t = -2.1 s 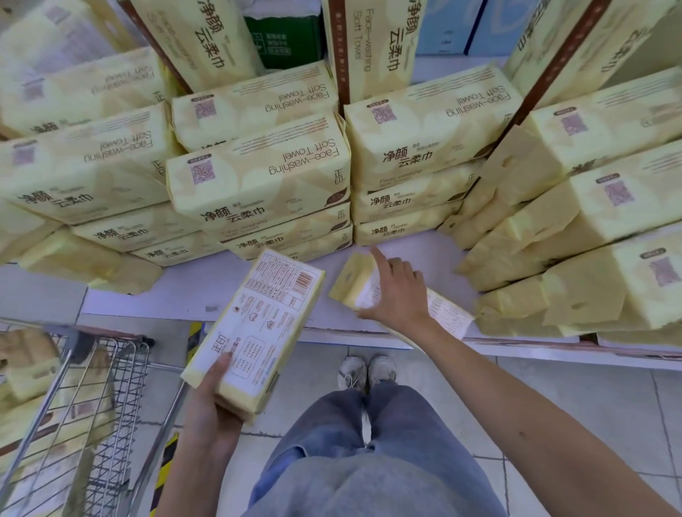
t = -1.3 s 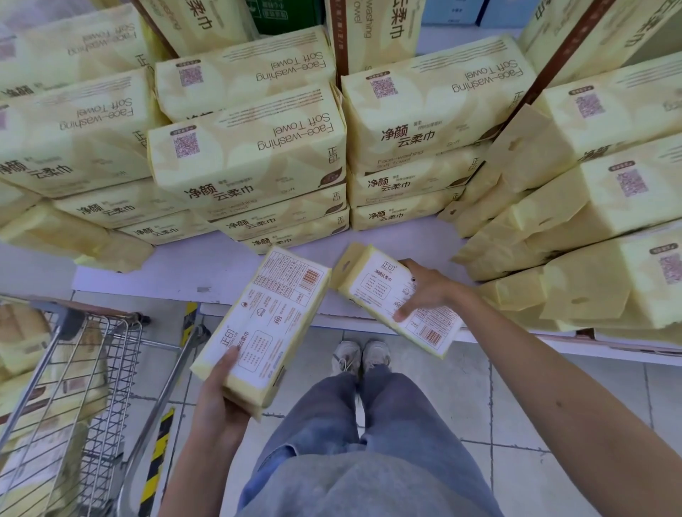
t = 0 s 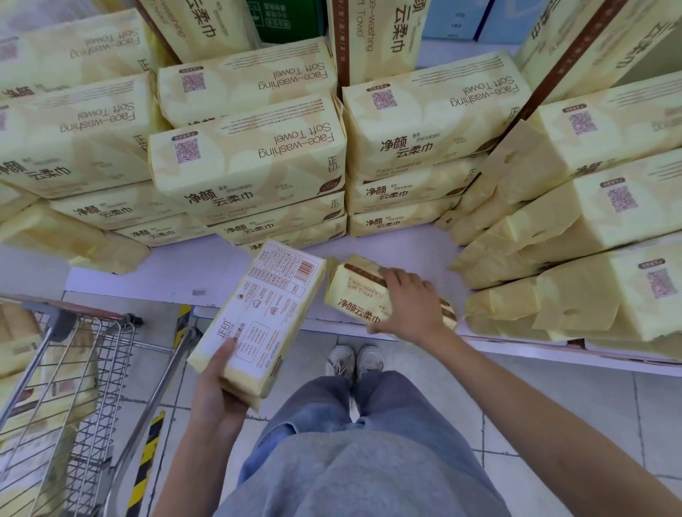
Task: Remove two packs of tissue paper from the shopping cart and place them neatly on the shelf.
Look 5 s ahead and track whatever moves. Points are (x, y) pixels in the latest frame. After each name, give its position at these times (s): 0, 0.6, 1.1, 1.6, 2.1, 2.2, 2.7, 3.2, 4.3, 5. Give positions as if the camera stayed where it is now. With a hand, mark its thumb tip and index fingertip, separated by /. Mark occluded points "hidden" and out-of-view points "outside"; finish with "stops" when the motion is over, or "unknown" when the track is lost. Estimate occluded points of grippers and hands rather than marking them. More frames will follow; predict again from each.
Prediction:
yellow tissue pack: (389, 298) (386, 294) (392, 281) (403, 252) (411, 247) (410, 247) (411, 246) (420, 259) stops
yellow tissue pack: (259, 318) (251, 318) (253, 319) (259, 317) (277, 315) (278, 314) (288, 311) (337, 296) (392, 266) (399, 227)
left hand: (235, 340)/(242, 326) (226, 341)/(232, 327) (231, 342)/(236, 328) (236, 340)/(241, 327) (254, 337)/(258, 324) (256, 335)/(260, 323) (263, 334)/(267, 322) (303, 330)/(283, 276) (344, 267)/(331, 237) (350, 218)/(330, 195)
right hand: (368, 336)/(384, 277) (370, 324)/(387, 254) (369, 307)/(379, 257) (393, 278)/(379, 224) (400, 279)/(389, 220) (400, 279)/(392, 218) (400, 274)/(400, 216) (410, 230)/(380, 269) (452, 238)/(427, 255) (454, 207)/(458, 197)

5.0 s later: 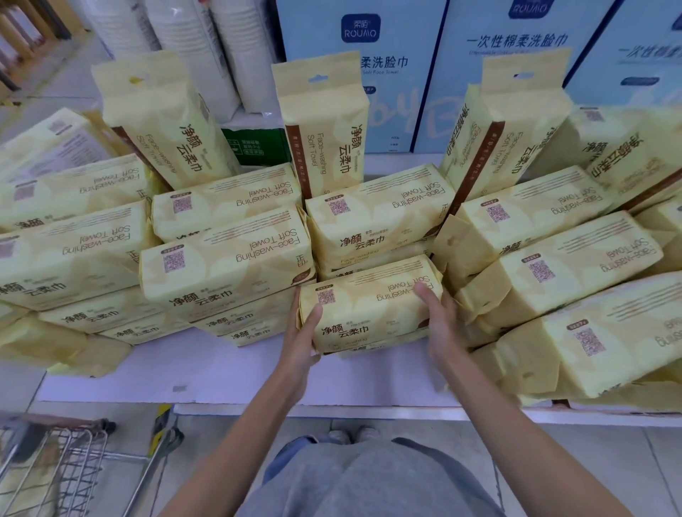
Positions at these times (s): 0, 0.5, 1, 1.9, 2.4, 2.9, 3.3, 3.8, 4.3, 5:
yellow tissue pack: (370, 305) (378, 297) (387, 294) (382, 310) stops
left hand: (321, 304)/(303, 284) (332, 310)/(321, 298) (342, 304)/(330, 299) (305, 424)/(292, 409) outside outside outside outside outside outside
right hand: (413, 285)/(416, 275) (406, 287)/(412, 283) (404, 279)/(396, 304) (394, 400)/(389, 390) outside outside outside outside outside outside

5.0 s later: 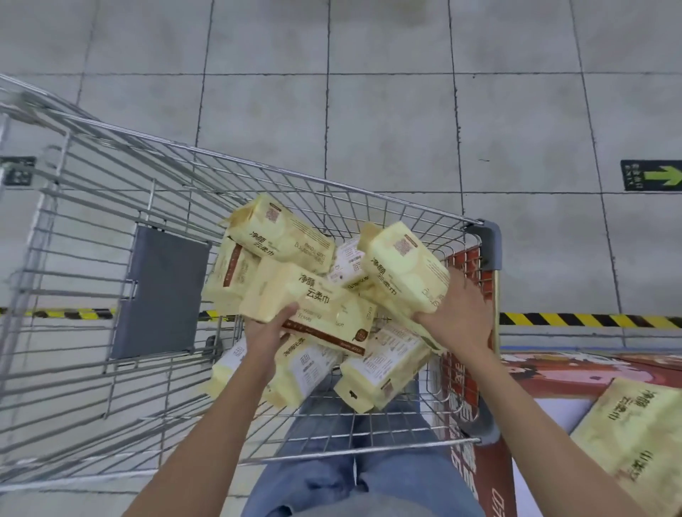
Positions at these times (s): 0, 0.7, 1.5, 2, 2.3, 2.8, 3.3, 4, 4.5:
yellow tissue pack: (410, 272) (431, 390) outside outside outside outside outside outside outside
yellow tissue pack: (311, 306) (255, 375) outside outside outside outside outside outside outside
left hand: (294, 308)/(267, 305) (211, 384)/(221, 381) outside outside outside outside outside outside outside
right hand: (407, 312)/(445, 273) (401, 433)/(471, 398) outside outside outside unknown

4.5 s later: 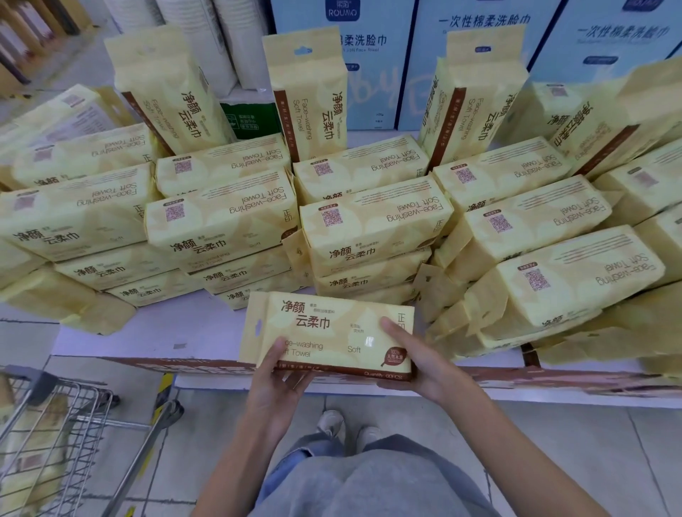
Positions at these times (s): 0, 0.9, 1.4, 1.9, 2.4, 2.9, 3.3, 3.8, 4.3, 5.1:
yellow tissue pack: (330, 336) (352, 332) (367, 334) (378, 329) (367, 330) stops
left hand: (287, 342)/(297, 336) (315, 337)/(308, 323) (333, 339)/(318, 329) (343, 325)/(335, 325) (299, 399)/(284, 393) outside outside outside outside outside
right hand: (376, 323)/(372, 330) (391, 301)/(390, 304) (396, 325)/(403, 326) (397, 322)/(399, 332) (379, 386)/(377, 384) (284, 496)/(277, 467) outside (4, 511)/(9, 492) outside outside

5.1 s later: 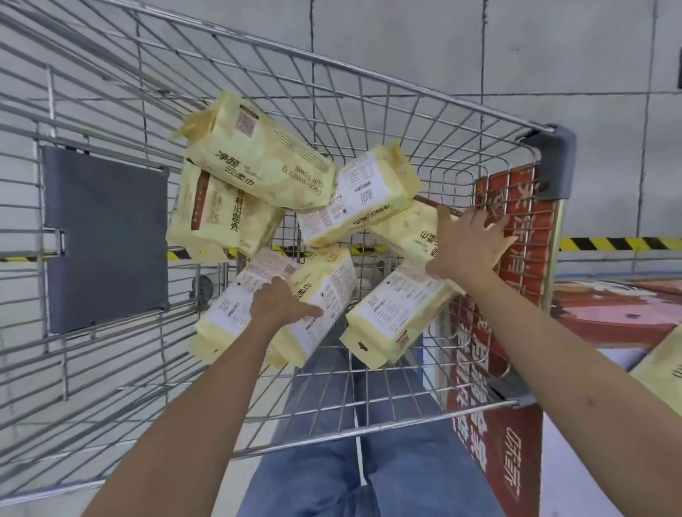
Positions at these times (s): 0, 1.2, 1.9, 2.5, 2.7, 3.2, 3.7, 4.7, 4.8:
yellow tissue pack: (432, 237) (432, 312) outside outside outside outside outside outside outside
yellow tissue pack: (314, 304) (260, 348) outside outside outside outside outside outside outside
left hand: (322, 312)/(281, 289) (250, 371)/(251, 335) outside/(335, 497) outside outside outside outside outside outside
right hand: (428, 266)/(446, 205) (427, 374)/(450, 315) outside outside outside outside outside outside outside

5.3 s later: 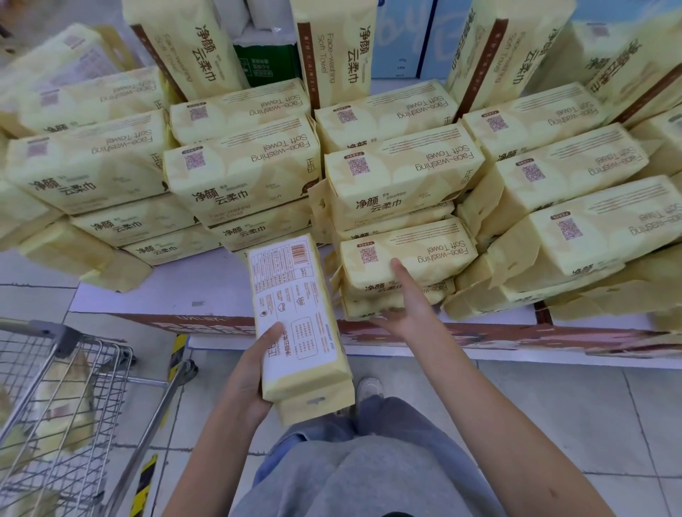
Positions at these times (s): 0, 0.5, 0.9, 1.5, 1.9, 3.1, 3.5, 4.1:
yellow tissue pack: (408, 256) (408, 256) (401, 284) stops
yellow tissue pack: (298, 323) (299, 330) (312, 321) (398, 220) (388, 230) (421, 226) (421, 228) (417, 231)
left hand: (289, 330)/(297, 321) (291, 340)/(297, 330) (315, 345)/(280, 297) (304, 198)/(307, 206) (313, 225)/(333, 231) (390, 281)/(351, 240) (391, 284)/(359, 250) (378, 296)/(353, 268)
right hand: (384, 259)/(383, 281) (390, 258)/(391, 283) (388, 241)/(365, 259) (436, 189)/(435, 169) (473, 174)/(439, 171) (451, 212)/(441, 235) (462, 249)/(438, 264) (444, 259)/(395, 273)

